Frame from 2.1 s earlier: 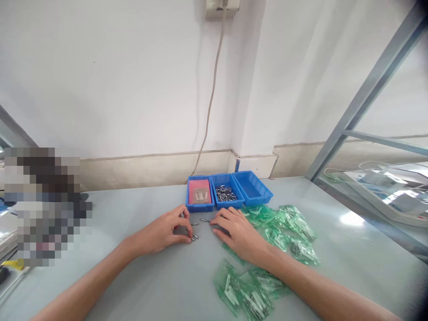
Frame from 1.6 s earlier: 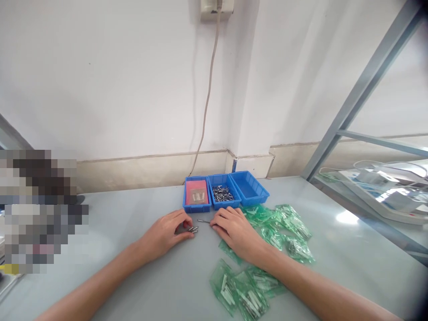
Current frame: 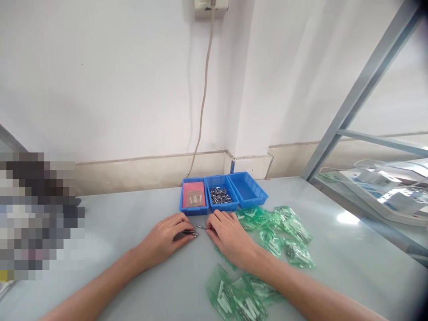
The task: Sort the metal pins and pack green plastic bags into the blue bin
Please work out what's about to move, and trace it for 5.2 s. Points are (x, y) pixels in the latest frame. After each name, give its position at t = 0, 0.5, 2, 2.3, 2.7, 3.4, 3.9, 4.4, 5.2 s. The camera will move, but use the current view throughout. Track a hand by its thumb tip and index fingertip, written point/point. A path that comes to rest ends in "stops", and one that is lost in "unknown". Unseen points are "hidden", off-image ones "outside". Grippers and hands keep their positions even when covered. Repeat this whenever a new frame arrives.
silver metal pin: (202, 227) (204, 228) (211, 222) (211, 222) (211, 220) (210, 216) (209, 218) (210, 210) hidden
right hand: (211, 228)/(210, 232) (213, 224)/(214, 232) (216, 224)/(214, 227) (216, 223)/(214, 226) (216, 222)/(214, 224) (217, 216)/(212, 221) (214, 219)/(213, 222) (211, 214)/(214, 218) (206, 235)/(202, 238)

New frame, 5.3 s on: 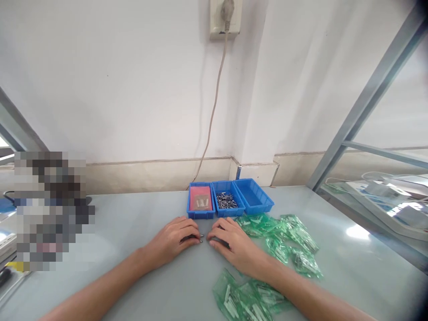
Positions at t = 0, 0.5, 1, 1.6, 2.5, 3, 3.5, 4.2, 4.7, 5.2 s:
small bunch of metal pins: (200, 237) (199, 236) (198, 236) (198, 235) (197, 236) (197, 235) (197, 234) (197, 235) (196, 232) (195, 228)
silver metal pin: hidden hidden hidden (206, 228) (205, 231) (209, 239) (209, 232) (214, 224) (214, 227) (214, 230)
left hand: (198, 240)/(199, 239) (197, 238)/(198, 238) (197, 239)/(195, 239) (196, 236)/(196, 238) (196, 235)/(196, 236) (195, 235)/(198, 237) (196, 236)/(199, 235) (196, 234)/(196, 237) (195, 233)/(196, 235) (194, 231)/(198, 226)
right hand: (213, 240)/(207, 243) (211, 246)/(202, 244) (211, 249)/(198, 239) (216, 235)/(209, 231) (215, 237)/(207, 233) (215, 236)/(212, 239) (217, 232)/(215, 236) (219, 228)/(211, 226) (220, 226)/(219, 228) (219, 230)/(218, 232)

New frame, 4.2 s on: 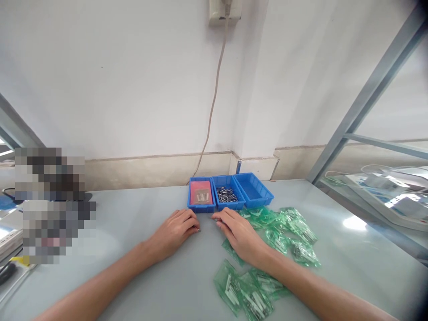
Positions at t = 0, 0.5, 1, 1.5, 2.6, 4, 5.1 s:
small bunch of metal pins: (199, 229) (198, 226) (197, 222) hidden (194, 216) (192, 226) (196, 221)
silver metal pin: (215, 218) (215, 221) (215, 224) hidden (216, 223) (221, 231) (223, 210)
left hand: (197, 228)/(197, 231) (197, 227)/(197, 229) (195, 225)/(199, 220) (192, 224)/(199, 222) (186, 218)/(196, 215) (188, 217)/(197, 215) (191, 218)/(196, 218)
right hand: (220, 222)/(212, 220) (221, 220)/(220, 222) (220, 224)/(219, 226) (217, 223)/(221, 227) (221, 223)/(222, 229) (220, 218)/(233, 231) (227, 205)/(227, 220)

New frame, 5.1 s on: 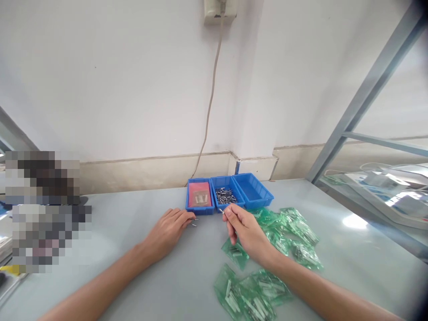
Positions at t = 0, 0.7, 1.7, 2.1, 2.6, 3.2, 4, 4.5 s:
small bunch of metal pins: (194, 224) (193, 223) (191, 226) (192, 225) (192, 230) (192, 232) stops
silver metal pin: (221, 211) (219, 220) (217, 212) (222, 214) (219, 218) stops
right hand: (226, 207)/(226, 222) (217, 222)/(222, 223) (221, 214)/(216, 218) (220, 215)/(222, 218) (218, 219)/(220, 221) (220, 217)/(216, 224) stops

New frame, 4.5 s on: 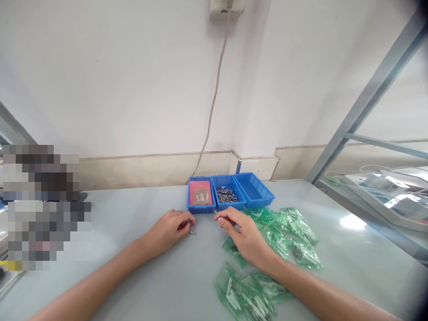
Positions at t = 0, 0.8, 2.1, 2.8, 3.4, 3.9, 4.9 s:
small bunch of metal pins: (193, 232) (192, 231) (193, 231) (192, 231) (193, 229) (196, 225) (202, 226)
silver metal pin: (218, 216) (216, 217) (218, 221) (224, 206) (231, 206) (224, 209) (214, 231)
left hand: (188, 224)/(192, 227) (188, 222)/(194, 223) (190, 222)/(194, 225) (190, 222)/(194, 225) (189, 222)/(194, 225) (190, 223)/(197, 224) (195, 229)/(204, 223)
right hand: (221, 218)/(216, 222) (220, 221)/(218, 221) (219, 222)/(223, 225) (227, 206)/(226, 214) (231, 200)/(234, 214) (226, 208)/(222, 212) (218, 231)/(218, 237)

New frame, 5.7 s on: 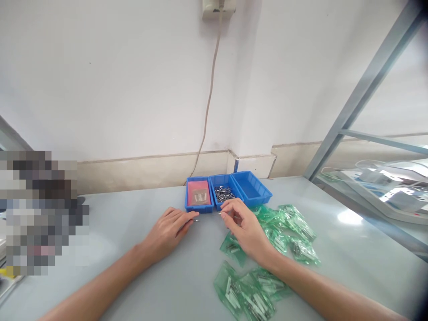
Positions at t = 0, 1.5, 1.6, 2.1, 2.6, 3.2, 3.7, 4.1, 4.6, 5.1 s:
small bunch of metal pins: (196, 219) (196, 225) stops
left hand: (190, 222)/(198, 216) (190, 225)/(198, 224) (190, 225)/(197, 225) stops
right hand: (223, 213)/(224, 218) (223, 213)/(213, 207) (220, 215)/(216, 214) (219, 216)/(221, 222) (223, 211)/(222, 212) (219, 214)/(225, 217) (222, 209)/(217, 214) (221, 211)/(219, 211) (217, 218)/(219, 217) (219, 212)/(214, 218)

